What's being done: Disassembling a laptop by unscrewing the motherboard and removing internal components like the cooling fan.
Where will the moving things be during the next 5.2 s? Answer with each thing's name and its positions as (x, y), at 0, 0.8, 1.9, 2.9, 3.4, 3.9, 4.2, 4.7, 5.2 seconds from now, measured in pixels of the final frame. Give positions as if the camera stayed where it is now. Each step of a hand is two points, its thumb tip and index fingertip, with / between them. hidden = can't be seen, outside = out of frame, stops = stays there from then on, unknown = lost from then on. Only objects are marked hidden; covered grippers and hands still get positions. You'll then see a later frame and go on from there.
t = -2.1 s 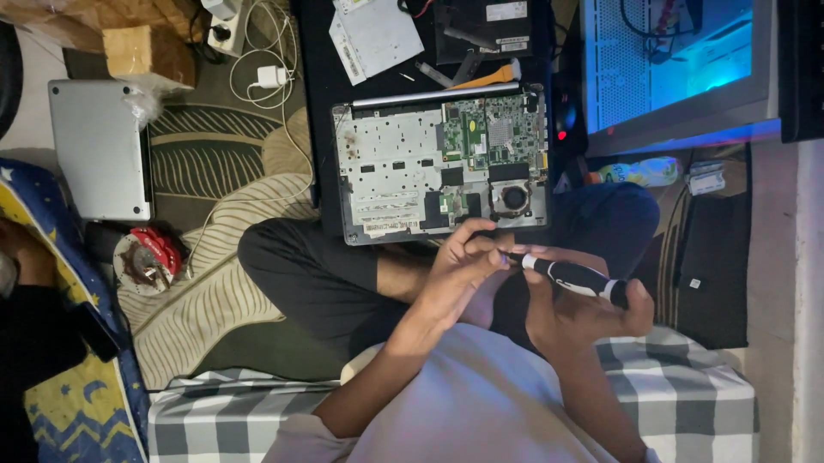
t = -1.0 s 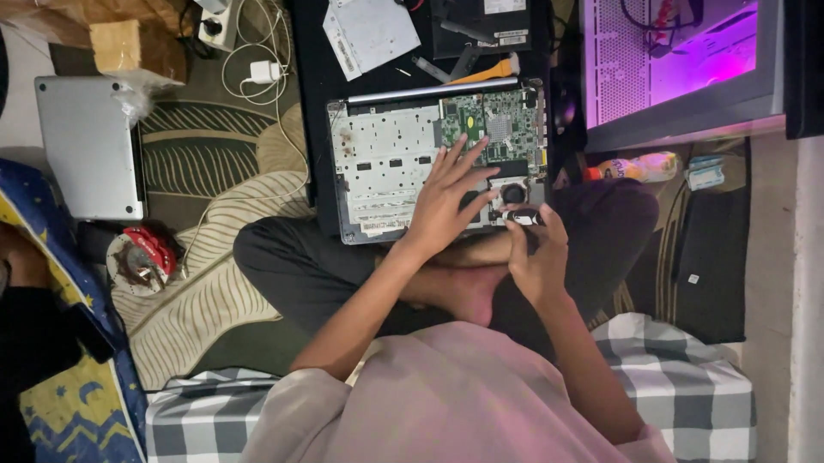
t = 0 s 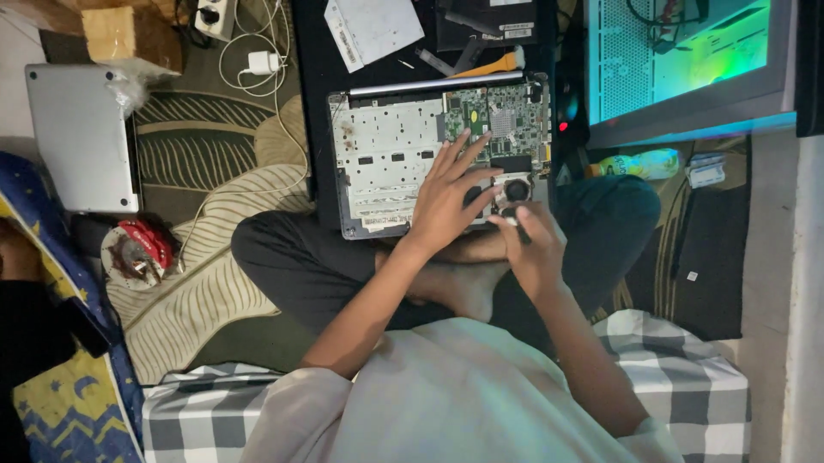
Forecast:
black and white screwdriver: (512, 220) (517, 210) (520, 218) (599, 263) (585, 264) (588, 264) (569, 253) (579, 223) (552, 231)
black L-shaped plastic piece: (456, 63) (456, 63) (456, 63) (463, 55) (466, 51) (450, 63) (511, 211) (523, 224) (511, 230)
left hand: (500, 186)/(503, 172) (504, 186)/(505, 171) (502, 185)/(504, 171) (479, 82)/(472, 70) (474, 67)/(461, 53) (484, 74)/(467, 72) (523, 206)/(514, 200) (502, 239)/(504, 222) (502, 251)/(494, 221)
right hand: (492, 222)/(514, 205) (502, 222)/(521, 200) (508, 221)/(512, 215) (587, 256)/(621, 237) (576, 253)/(604, 236) (580, 257)/(604, 240) (565, 243)/(559, 232) (564, 209)/(554, 229) (529, 214)/(527, 235)

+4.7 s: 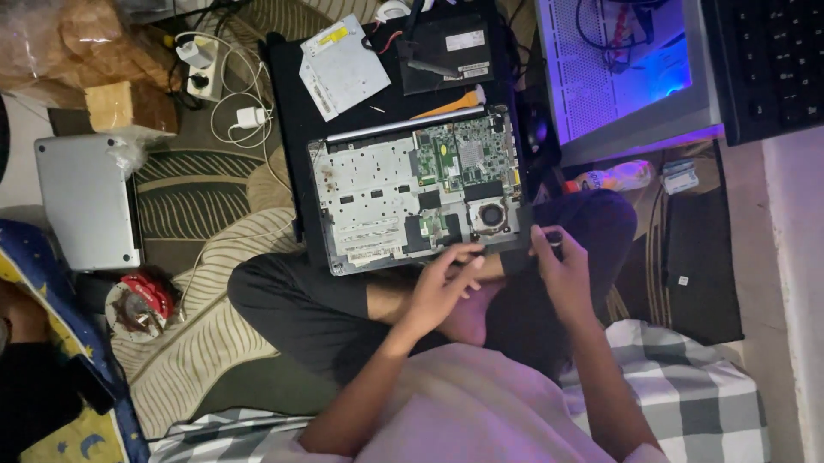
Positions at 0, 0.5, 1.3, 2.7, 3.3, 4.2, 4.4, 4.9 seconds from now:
black and white screwdriver: (552, 243) (525, 253) (465, 98) (522, 227) (481, 274) (477, 238) (444, 222) (502, 274)
small orange brush: (456, 104) (456, 104) (443, 109) (526, 209) (472, 260) (466, 221) (429, 195) (409, 179)
black L-shaped plastic piece: (500, 248) (485, 255) (370, 272) (428, 230) (419, 250) (411, 249) (398, 263) (457, 280)
left hand: (479, 265)/(481, 248) (479, 277)/(470, 249) (381, 258)/(398, 254) (426, 244)/(431, 217) (419, 226)/(433, 235) (412, 243)/(427, 269) (396, 253)/(422, 266) (459, 272)/(470, 283)
right hand: (537, 230)/(530, 251) (501, 239)/(503, 259) (468, 112)/(460, 97) (479, 203)/(490, 209) (435, 266)/(443, 266) (435, 234)/(443, 234) (414, 225)/(424, 208) (468, 272)/(471, 260)

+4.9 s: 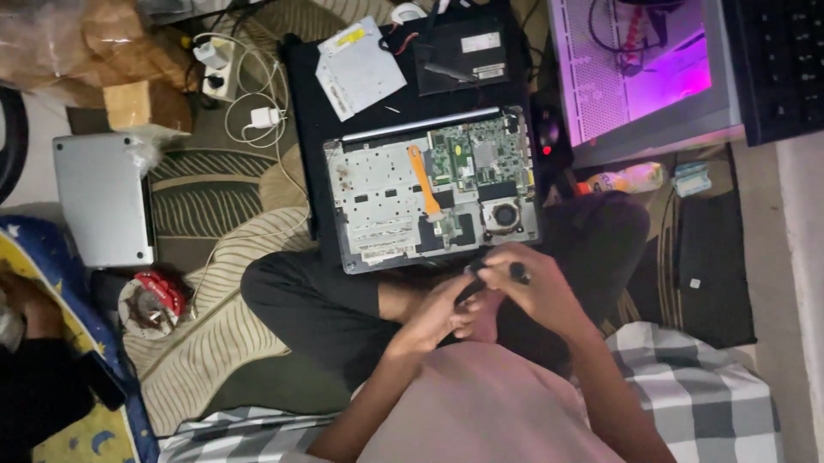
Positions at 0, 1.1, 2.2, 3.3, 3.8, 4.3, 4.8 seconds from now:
black and white screwdriver: (518, 273) (558, 223) (581, 256) (592, 259) (563, 265) (552, 265) (602, 199)
black L-shaped plastic piece: (474, 278) (515, 235) (527, 234) stops
left hand: (474, 271)/(484, 282) (494, 237)/(495, 226) (379, 99)/(372, 88) (493, 259)/(491, 226) (490, 261)/(488, 234) (494, 258)/(491, 238) (500, 237)/(495, 207)
right hand: (483, 271)/(486, 259) (537, 210)/(549, 216) (568, 252)/(588, 227) (547, 249)/(654, 247) (533, 256)/(628, 257) (534, 256)/(637, 247) (572, 208)/(657, 188)

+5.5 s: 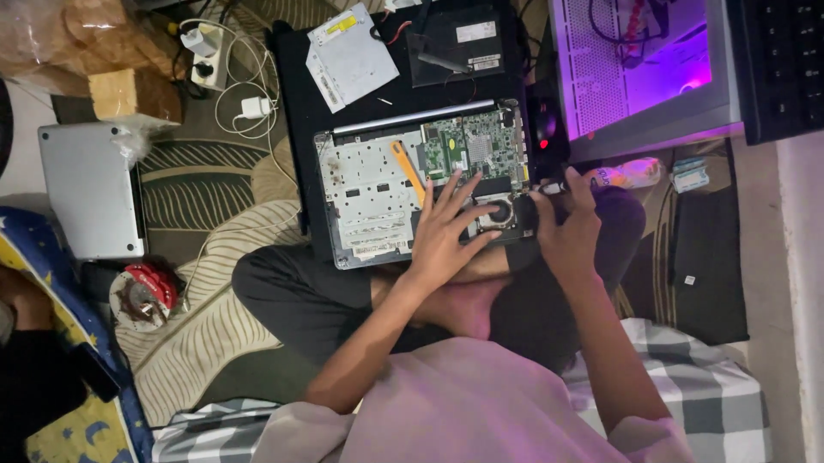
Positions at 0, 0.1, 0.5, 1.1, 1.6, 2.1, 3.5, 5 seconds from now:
black and white screwdriver: (551, 188) (550, 186) (552, 190) (544, 189) (547, 190) (549, 190) (561, 170) (419, 274)
left hand: (500, 228)/(497, 207) (500, 228)/(497, 208) (500, 229)/(498, 209) (500, 230)/(498, 211) (500, 230)/(498, 211) (501, 230)/(496, 210) (491, 222)/(493, 206) (316, 282)/(324, 272)
right hand: (535, 195)/(575, 170) (533, 196)/(573, 171) (533, 196)/(572, 169) (536, 198)/(568, 170) (524, 198)/(553, 178) (531, 195)/(542, 180) (534, 176)/(581, 142) (406, 280)/(402, 268)

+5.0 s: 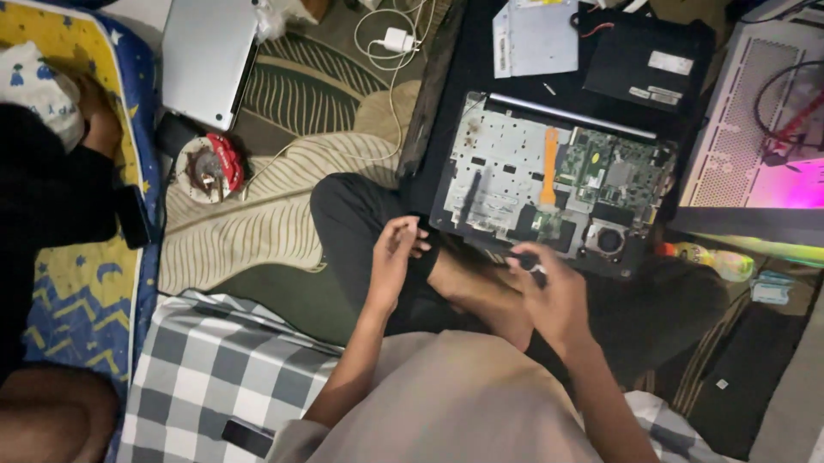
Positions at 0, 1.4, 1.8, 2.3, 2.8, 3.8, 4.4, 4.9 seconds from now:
black and white screwdriver: (530, 264) (527, 268) (597, 305) (661, 265) (643, 209) (645, 216) (669, 234) (642, 244)
narrow black plastic strip: (471, 197) (447, 184) (445, 183) (446, 182) (447, 180) (459, 182) stops
left hand: (413, 227)/(420, 222) (438, 213)/(427, 219) (435, 212)/(425, 219) (437, 211)/(426, 219) (439, 210)/(427, 218) (598, 260)/(602, 219) (608, 253)/(601, 215) (613, 251)/(607, 217)
right hand: (514, 264)/(516, 251) (520, 264)/(520, 254) (586, 302)/(585, 295) (638, 252)/(646, 250) (627, 209)/(642, 199) (627, 219)/(645, 210) (652, 231)/(662, 224) (636, 252)/(640, 233)

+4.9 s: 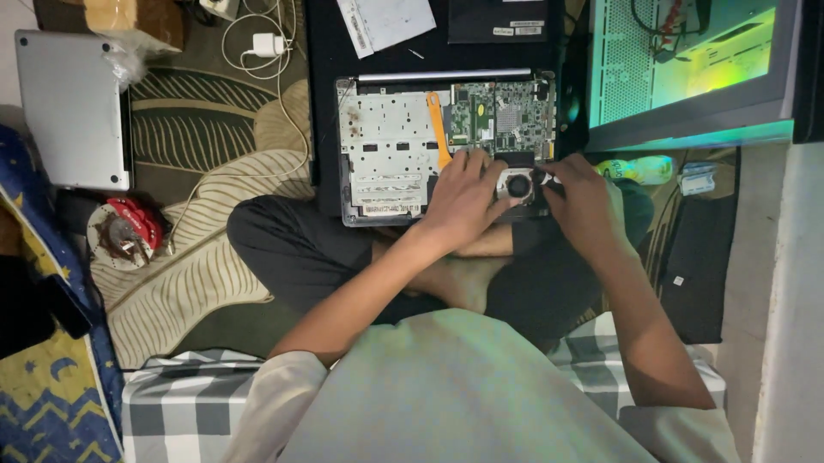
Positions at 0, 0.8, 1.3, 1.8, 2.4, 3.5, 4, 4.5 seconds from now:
black and white screwdriver: (548, 181) (597, 223) (584, 224) (585, 228) (590, 225) (508, 239) (488, 244) (445, 210)
left hand: (515, 200)/(501, 168) (418, 91)/(417, 80) (399, 28)/(397, 20) (378, 26)/(392, 14) (403, 21)/(399, 21) (444, 222)/(450, 197) (437, 226)/(439, 204) (388, 236)/(398, 240)
right hand: (546, 191)/(543, 171) (590, 215)/(609, 187) (574, 220)/(594, 197) (574, 221)/(594, 200) (590, 216)/(609, 202) (471, 230)/(561, 242) (455, 243)/(538, 245) (435, 222)/(468, 193)

